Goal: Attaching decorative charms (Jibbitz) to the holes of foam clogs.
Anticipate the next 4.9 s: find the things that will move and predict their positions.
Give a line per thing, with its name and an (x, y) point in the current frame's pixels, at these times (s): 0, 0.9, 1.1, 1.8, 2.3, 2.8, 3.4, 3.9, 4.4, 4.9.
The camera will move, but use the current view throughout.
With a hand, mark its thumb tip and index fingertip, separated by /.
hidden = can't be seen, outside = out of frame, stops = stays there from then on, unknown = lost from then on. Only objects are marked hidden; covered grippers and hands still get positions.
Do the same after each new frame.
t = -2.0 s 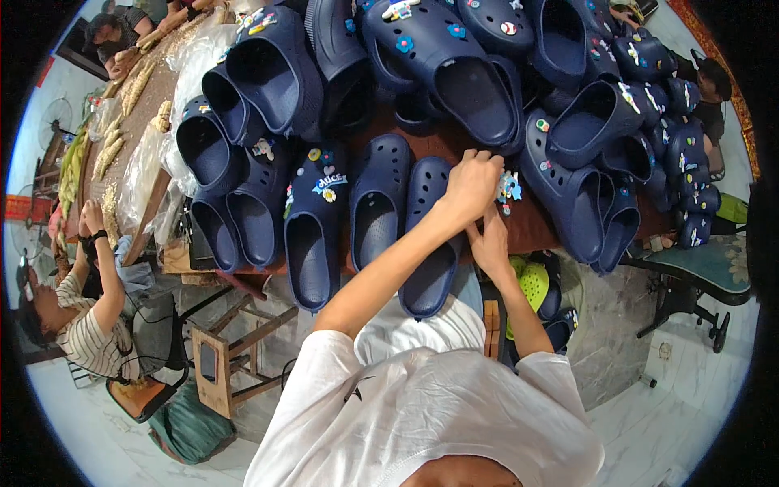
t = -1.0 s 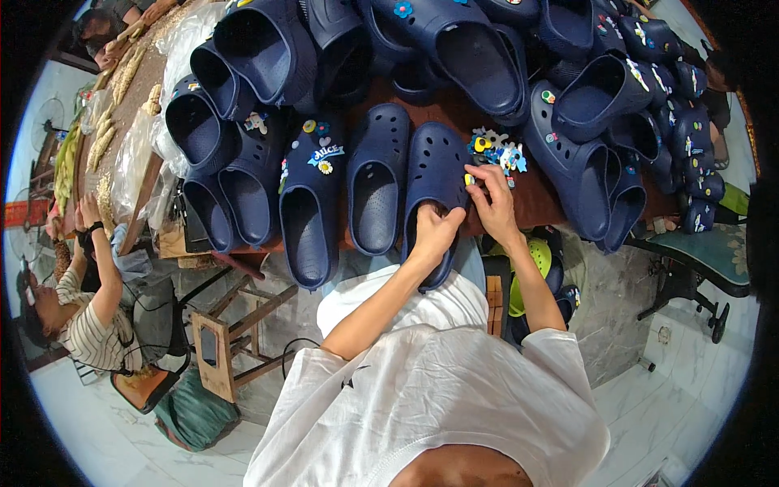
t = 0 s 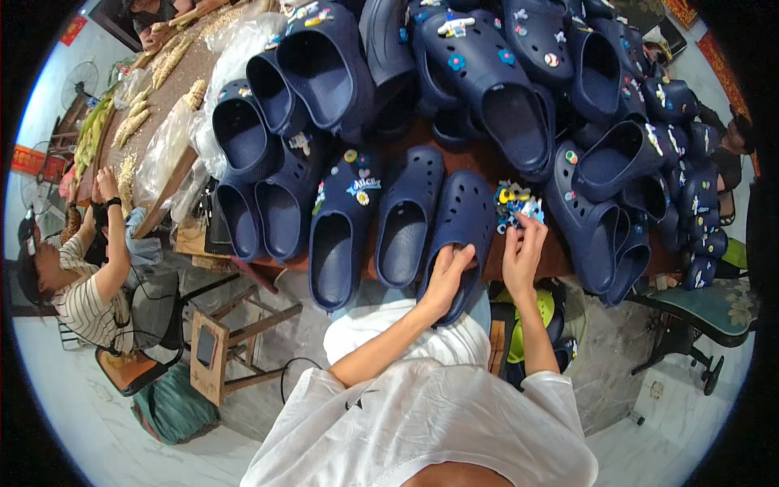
navy clog with Alice charms: (343, 223) (343, 223) (343, 223) (343, 223) (343, 223) (343, 219) (341, 235) (321, 246) (362, 240) (370, 236)
plain navy clog: (460, 237) (458, 238) (461, 236) (459, 238) (463, 236) (457, 240) (457, 238) (403, 226) (416, 219) (422, 216)
plain navy clog: (408, 217) (408, 217) (408, 217) (408, 217) (408, 217) (408, 217) (405, 218) (371, 214) (337, 210) (337, 210)
navy clog with blue flower charms: (487, 88) (489, 50) (487, 19) (476, 16) (485, 23) stops
blue Alice banner charm: (364, 185) (364, 185) (364, 185) (364, 185) (364, 185) (364, 183) (344, 208) (310, 228) (354, 217) (366, 211)
left hand: (468, 247)/(468, 233) (471, 249)/(468, 237) (474, 249)/(471, 238) (476, 251)/(478, 246) (452, 280)/(456, 258) (364, 243)/(345, 222) (334, 259)/(326, 262) (308, 295)/(299, 271) (343, 287)/(336, 261) (354, 283)/(346, 255)
right hand: (513, 227)/(519, 212) (503, 126)/(532, 97) (496, 78)/(529, 60) (510, 60)/(544, 52) (515, 179)/(517, 167) (440, 291)/(452, 262) (420, 242)/(440, 228) (352, 237)/(359, 228) (356, 256)/(355, 227) (402, 253)/(426, 224)

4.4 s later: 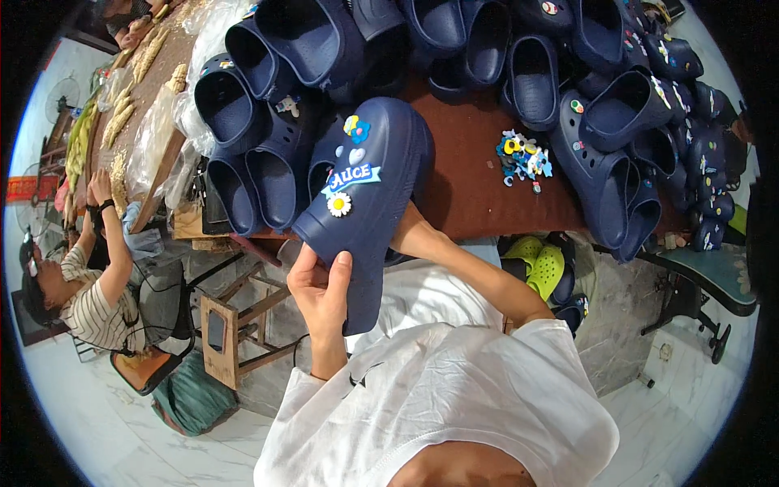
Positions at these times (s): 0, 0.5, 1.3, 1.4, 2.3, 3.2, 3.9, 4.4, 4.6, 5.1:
navy clog with Alice charms: (363, 201) (371, 196) (466, 189) (466, 188) (473, 180) (467, 207) (469, 207) (469, 210) (465, 211) (468, 218)
plain navy clog: (420, 177) (426, 173) (392, 173) stops
blue Alice banner charm: (352, 177) (364, 168) (493, 172) (493, 172) (496, 165) hidden hidden hidden hidden hidden
left hand: (346, 253)/(336, 227) (357, 248)/(347, 219) (487, 229)/(486, 215) (488, 228)/(486, 214) (497, 216)/(495, 203) (505, 175)/(502, 165) (498, 159)/(504, 151) (496, 156)/(507, 140) (494, 152)/(501, 131) (491, 146)/(487, 126)
right hand: (359, 220)/(356, 189) (407, 213)/(430, 181) (501, 186)/(503, 172) (502, 185)/(503, 170) (513, 169)/(519, 164) (517, 165)/(512, 163) (498, 172)/(506, 165) (509, 157)/(511, 157) (508, 147)/(515, 140) (493, 143)/(500, 137)

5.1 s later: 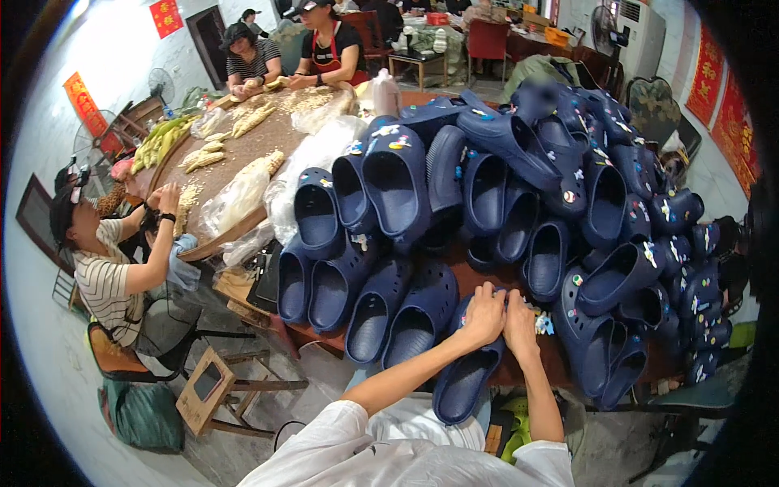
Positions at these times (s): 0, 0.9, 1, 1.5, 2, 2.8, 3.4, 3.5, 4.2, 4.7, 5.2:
left hand: (502, 307)/(502, 290) (494, 301)/(491, 290) (494, 303)/(492, 291) (489, 294)/(492, 286) (511, 295)/(517, 288) (477, 320)/(471, 306) (474, 317)/(464, 310) stops
right hand: (504, 304)/(511, 300) (498, 309)/(516, 305) (499, 311)/(515, 307) (499, 308)/(514, 312) (521, 311)/(521, 310) (483, 310)/(487, 298) (474, 303)/(484, 291) (473, 304)/(483, 295) (472, 300)/(478, 295) (474, 303)/(480, 292) (502, 290)/(500, 287)

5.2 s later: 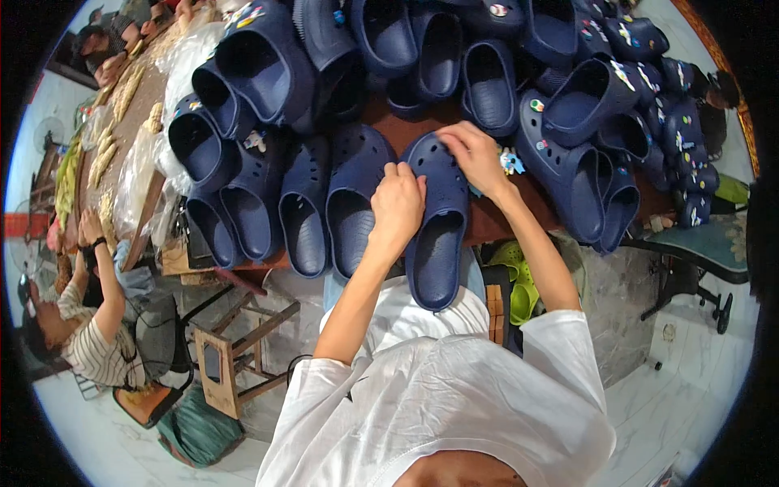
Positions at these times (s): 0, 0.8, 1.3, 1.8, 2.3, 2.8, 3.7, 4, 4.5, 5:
left hand: (422, 177)/(406, 173) (420, 178)/(402, 172) (414, 182)/(401, 173) (418, 188)/(403, 179) (415, 205)/(408, 198) (412, 186)/(409, 171) (405, 205)/(415, 184) (406, 204)/(417, 184) (403, 200)/(404, 190) (418, 237)/(408, 209)
right hand: (445, 138)/(441, 134) (443, 203)/(442, 188) (432, 219)/(438, 188) (435, 220)/(440, 190) (435, 219)/(438, 189) (440, 207)/(442, 177) (447, 187)/(443, 178) (444, 188)/(441, 179) (415, 201)/(420, 177) (409, 191)/(415, 179)

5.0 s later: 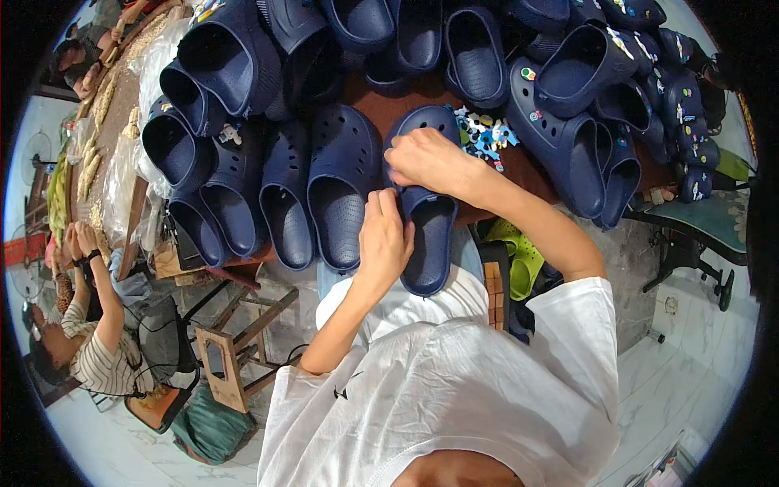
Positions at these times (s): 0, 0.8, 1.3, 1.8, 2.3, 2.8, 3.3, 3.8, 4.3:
navy clog with Alice charms: (426, 201) (426, 197) (428, 202) (425, 201) (426, 196) (424, 196) (430, 192) (368, 188) (286, 201)
left hand: (408, 220)/(396, 192) (418, 224)/(400, 192) (408, 223)/(400, 194) (406, 222)/(399, 194) (416, 216)/(404, 186) (405, 212)/(405, 170) (417, 213)/(412, 165) (350, 221)/(337, 182) (253, 222)/(242, 194)
right hand: (396, 173)/(402, 159) (472, 122)/(481, 120) (392, 171)/(408, 145) (392, 148)/(403, 141) (496, 130)/(497, 131) (474, 183)/(482, 162) (447, 225)/(471, 182) (400, 225)/(424, 167) (350, 246)/(346, 196)

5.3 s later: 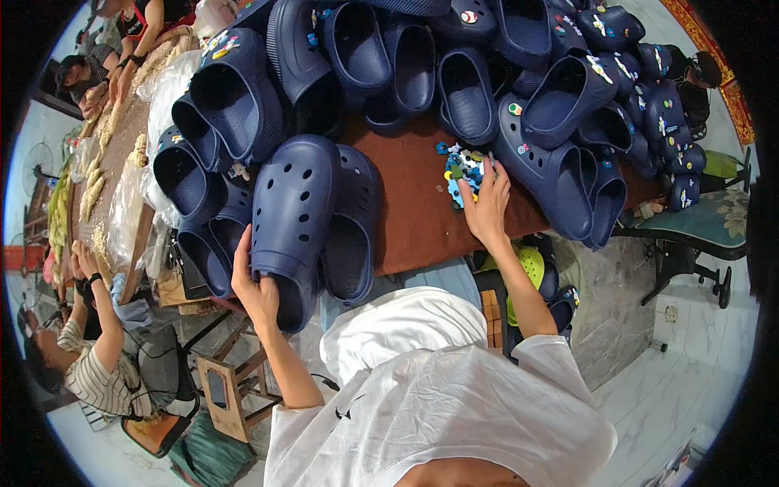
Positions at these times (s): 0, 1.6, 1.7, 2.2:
navy clog with Alice charms: (293, 225) (293, 224) (294, 228) (372, 239)
left hand: (260, 258)/(250, 226) (255, 265)/(268, 241) (261, 258)/(273, 242) (338, 279)/(364, 254)
right hand: (461, 184)/(488, 159) (450, 217)/(446, 205) (453, 216)/(448, 205) (475, 212)/(475, 203)

